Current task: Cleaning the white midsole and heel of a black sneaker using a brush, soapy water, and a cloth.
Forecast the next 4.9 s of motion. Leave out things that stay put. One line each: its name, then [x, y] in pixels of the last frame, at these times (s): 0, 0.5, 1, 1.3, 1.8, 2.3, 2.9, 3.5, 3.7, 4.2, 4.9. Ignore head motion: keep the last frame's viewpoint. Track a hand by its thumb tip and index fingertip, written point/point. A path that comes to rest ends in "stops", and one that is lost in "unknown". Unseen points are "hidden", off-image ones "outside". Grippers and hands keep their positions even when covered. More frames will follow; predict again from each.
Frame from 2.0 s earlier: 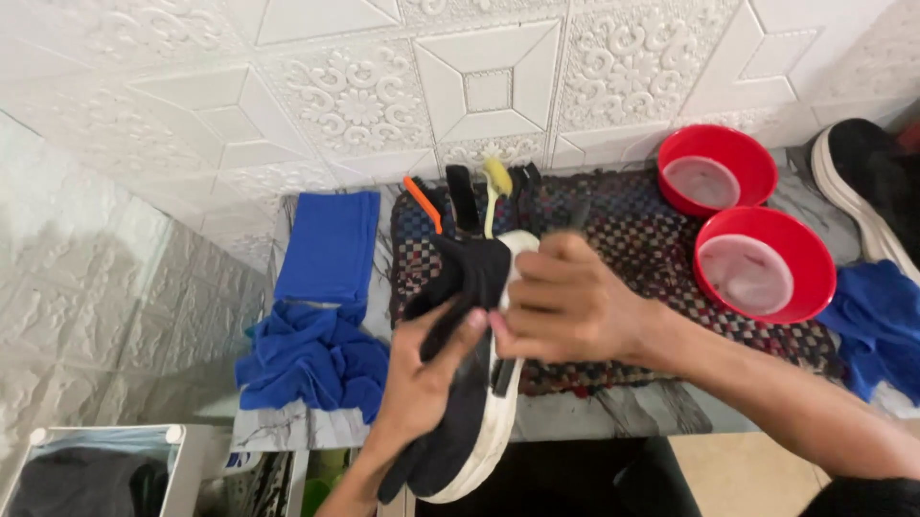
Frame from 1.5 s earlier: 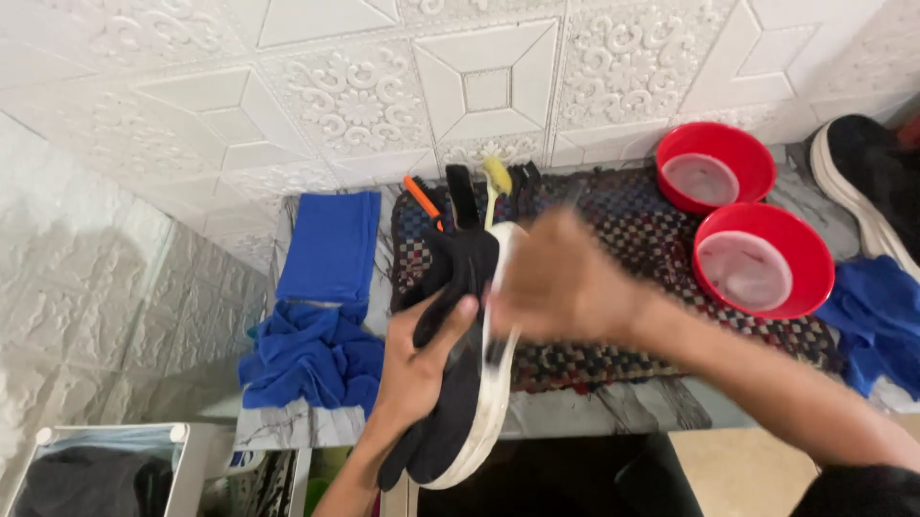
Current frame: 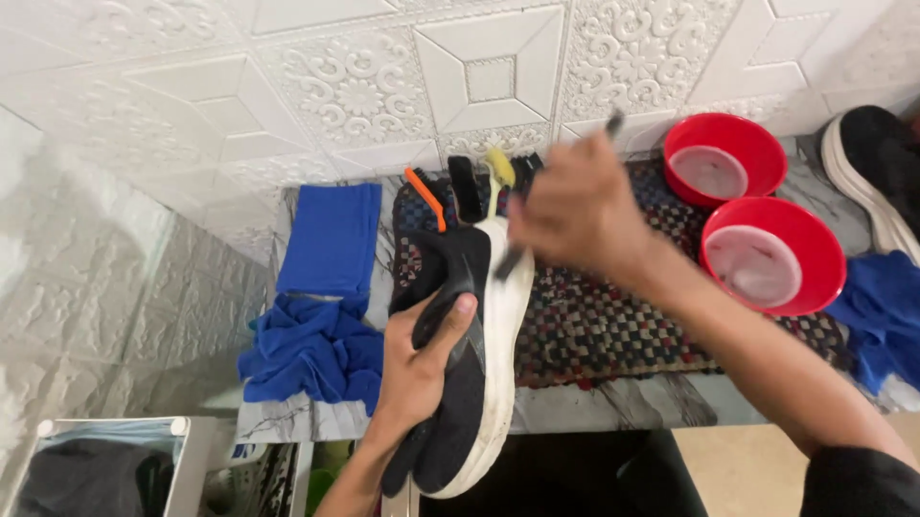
black sneaker with white sole: [469, 359] [473, 358] [469, 352] [466, 355] [453, 350] [415, 319] [408, 305] [396, 294] [367, 295] [246, 371] [186, 436]
black scrubbing brush: [558, 198] [560, 184] [546, 214] [557, 195] [589, 149] [579, 220] [577, 227] stops
crumpled blue cloth: [880, 316] [880, 316] [880, 316] [880, 316] [880, 316] [880, 316] [899, 308] outside outside [514, 317] [275, 370]
left hand: [467, 302]/[447, 327] [470, 304]/[454, 339] [468, 305]/[449, 337] [467, 306]/[465, 322] [440, 314]/[398, 358] [392, 322]/[381, 300] [369, 308]/[379, 283] [362, 303]/[363, 278] [329, 325]/[331, 286] [171, 357]/[164, 344] [106, 439]/[98, 430]
right hand: [505, 214]/[543, 242] [504, 202]/[560, 237] [506, 201]/[559, 248] [521, 182]/[549, 221] [604, 151]/[603, 156] [585, 219]/[600, 222] outside outside outside [527, 257]/[513, 252] [315, 262]/[313, 215]

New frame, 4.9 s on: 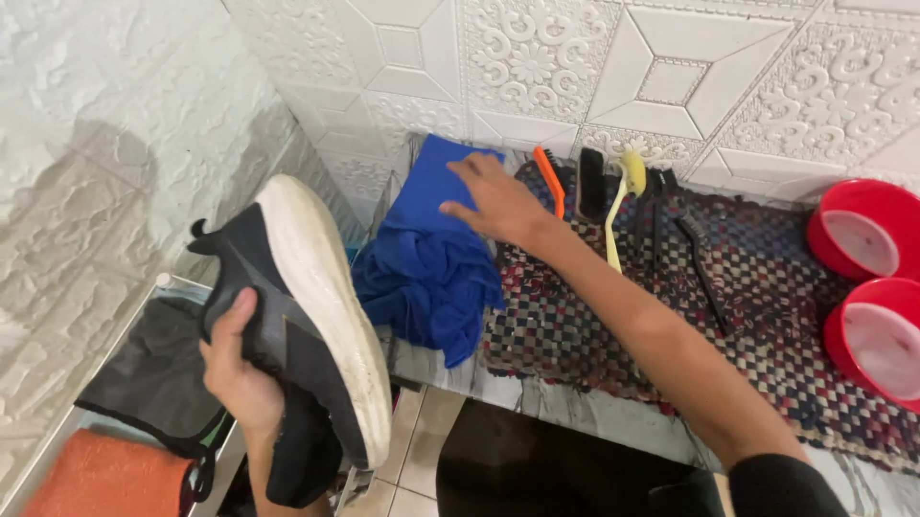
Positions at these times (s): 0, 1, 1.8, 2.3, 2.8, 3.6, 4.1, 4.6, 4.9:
black sneaker with white sole: [305, 327] [394, 313] [532, 308] [566, 321] [590, 329] [614, 372] [616, 296] [623, 338] [594, 259]
folded blue cloth: [436, 184] [573, 152] [775, 332] [886, 332] [873, 357] [696, 254] [634, 365] [708, 241] [615, 365]
left hand: [247, 305]/[238, 295] [376, 288]/[349, 276] [524, 265]/[509, 277] [561, 279]/[528, 318] [591, 290]/[565, 324] [627, 295]/[629, 286] [614, 271]/[607, 266] [637, 264]/[619, 278] [596, 243]/[585, 247]
right hand: [442, 209]/[450, 165] [561, 121]/[557, 114] [833, 332]/[807, 297] outside [858, 335]/[865, 297] [701, 317]/[673, 262] [686, 377]/[654, 364] [698, 300]/[676, 254] [642, 395]/[614, 369]

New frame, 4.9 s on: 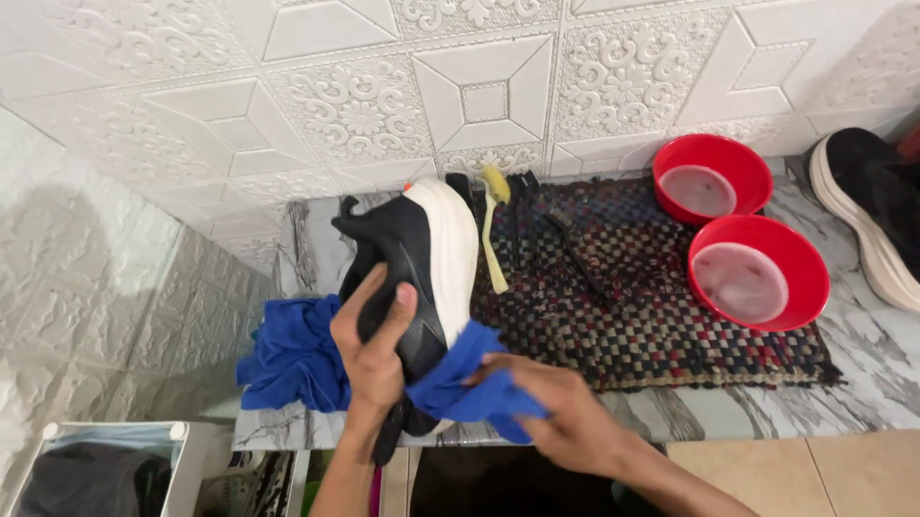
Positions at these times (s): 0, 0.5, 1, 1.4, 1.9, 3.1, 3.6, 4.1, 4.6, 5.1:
black sneaker with white sole: [420, 294] [443, 344] [447, 342] [412, 308] [439, 361] [424, 317] [453, 295] [443, 308] [440, 310] [468, 331]
black scrubbing brush: [578, 258] [578, 258] [578, 258] [578, 258] [578, 258] [578, 258] [578, 258] [578, 258] [695, 200] [809, 263]
folded blue cloth: [471, 385] [513, 266] [647, 205] [461, 380] [467, 264] [685, 352] outside outside stops
left hand: [409, 282]/[415, 284] [428, 278]/[401, 319] [430, 298]/[404, 337] [388, 294]/[389, 277] [404, 289]/[412, 304] [396, 267]/[392, 295] [400, 271]/[409, 237] [412, 245]/[408, 226] [409, 257]/[398, 239] [453, 268]/[449, 234]
right hand: [500, 406]/[475, 388] [486, 329]/[464, 292] [648, 195]/[688, 174] [501, 409]/[473, 395] [482, 319]/[449, 276] [709, 309]/[660, 311] outside [603, 293]/[613, 267] [682, 237]/[670, 228] [804, 294]/[797, 282]

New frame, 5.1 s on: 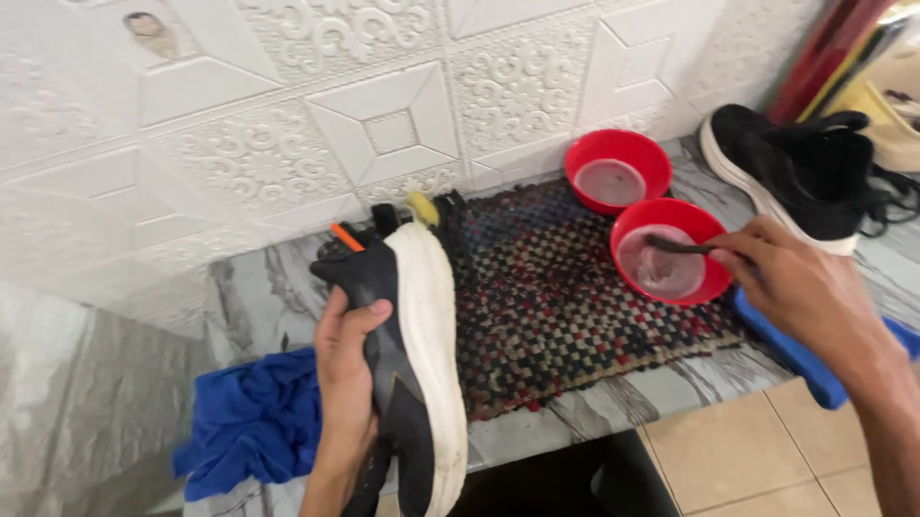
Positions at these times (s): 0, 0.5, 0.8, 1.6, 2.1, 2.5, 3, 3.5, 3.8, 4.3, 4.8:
black sneaker with white sole: [413, 366] [432, 386] [434, 402] [425, 404] [420, 399] [423, 394] [425, 390] [399, 384] [402, 384] [437, 377] [431, 381]
black scrubbing brush: [697, 248] [607, 274] [539, 288] [528, 295] [510, 318] [518, 289] [500, 326] [617, 186] [682, 258] [653, 247] [531, 224]
left hand: [385, 306]/[376, 271] [414, 315]/[414, 301] [420, 328]/[423, 298] [413, 343]/[406, 338] [406, 333]/[402, 317] [398, 326]/[396, 302] [394, 330]/[379, 282] [373, 322]/[372, 287] [373, 320]/[365, 300] [421, 312]/[419, 297] [415, 321]/[404, 283]
right hand: [717, 263]/[710, 253] [570, 304]/[585, 278] [501, 326]/[518, 306] [495, 323]/[510, 306] [485, 334]/[500, 317] [477, 331]/[491, 310] [471, 348]/[491, 335] [612, 211]/[614, 186] [716, 270]/[688, 239] [611, 231]/[646, 256] [487, 248]/[524, 263]

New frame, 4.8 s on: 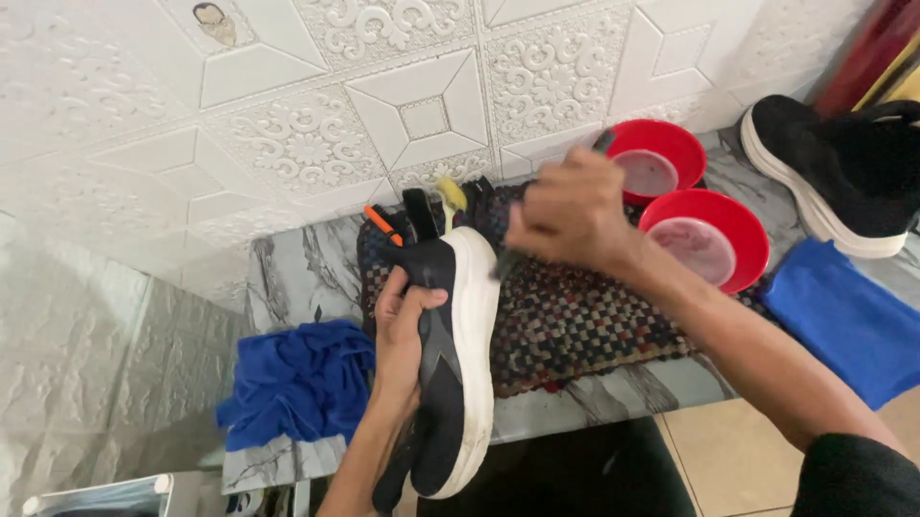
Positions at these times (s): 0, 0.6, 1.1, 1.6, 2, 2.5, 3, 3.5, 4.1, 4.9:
black sneaker with white sole: [451, 359] [447, 356] [448, 346] [417, 280] [414, 258] [480, 291] [471, 301] [389, 265] [371, 261] [444, 299]
black scrubbing brush: [553, 208] [541, 234] [520, 278] [665, 188] [708, 235] [634, 254] [575, 246] [700, 170] [718, 242] [574, 241]
left hand: [439, 300]/[429, 265] [411, 294]/[395, 260] [425, 283]/[414, 248] [389, 271]/[400, 254] [398, 246]/[375, 274] [496, 287]/[487, 288] [490, 296]/[478, 301] [299, 262]/[331, 247] [321, 282]/[318, 245] [472, 303]/[474, 294]
right hand: [509, 230]/[545, 247] [499, 233]/[539, 269] [484, 279]/[526, 308] [676, 208]/[677, 183] [717, 248]/[710, 228] [595, 233]/[623, 271] [536, 228]/[572, 260] [702, 196]/[707, 171] [733, 260]/[719, 232] [524, 230]/[560, 262]

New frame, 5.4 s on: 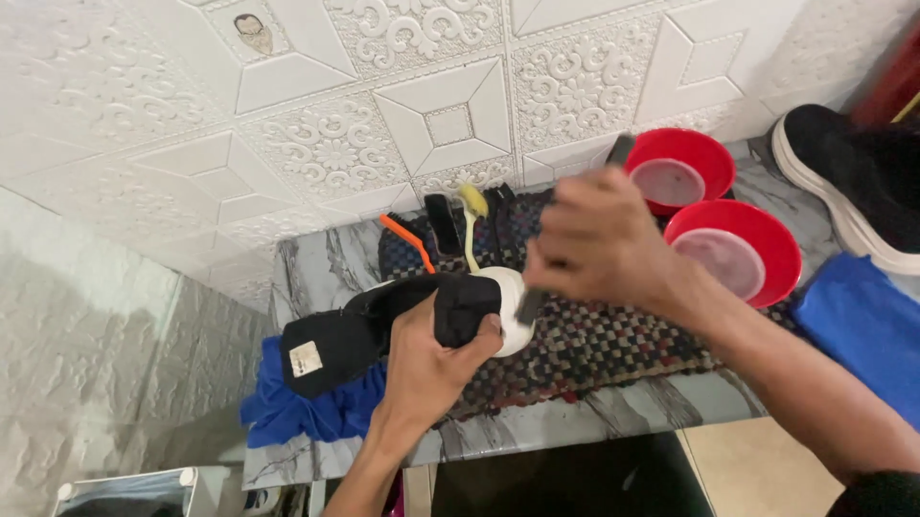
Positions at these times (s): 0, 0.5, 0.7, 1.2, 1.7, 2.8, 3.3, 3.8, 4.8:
black sneaker with white sole: [460, 309] [466, 305] [458, 308] [462, 304] [460, 299] [401, 265] [445, 280] [446, 281] [452, 283]
black scrubbing brush: [572, 233] [572, 228] [562, 269] [582, 283] [596, 281] [692, 265] [593, 277] [597, 253] [558, 316]
left hand: [493, 325]/[491, 314] [498, 314]/[495, 308] [494, 312]/[491, 303] [492, 301]/[483, 301] [480, 302]/[479, 298] [404, 290]/[396, 272] [488, 322]/[474, 312] [483, 337]/[473, 327] [459, 393]/[408, 384]
right hand: [523, 245]/[557, 268] [532, 237]/[564, 264] [528, 255]/[563, 279] [543, 274]/[574, 297] [569, 270]/[592, 304] [686, 281]/[673, 252] [550, 326]/[560, 300] [554, 301]/[568, 280] [521, 346]/[551, 327]

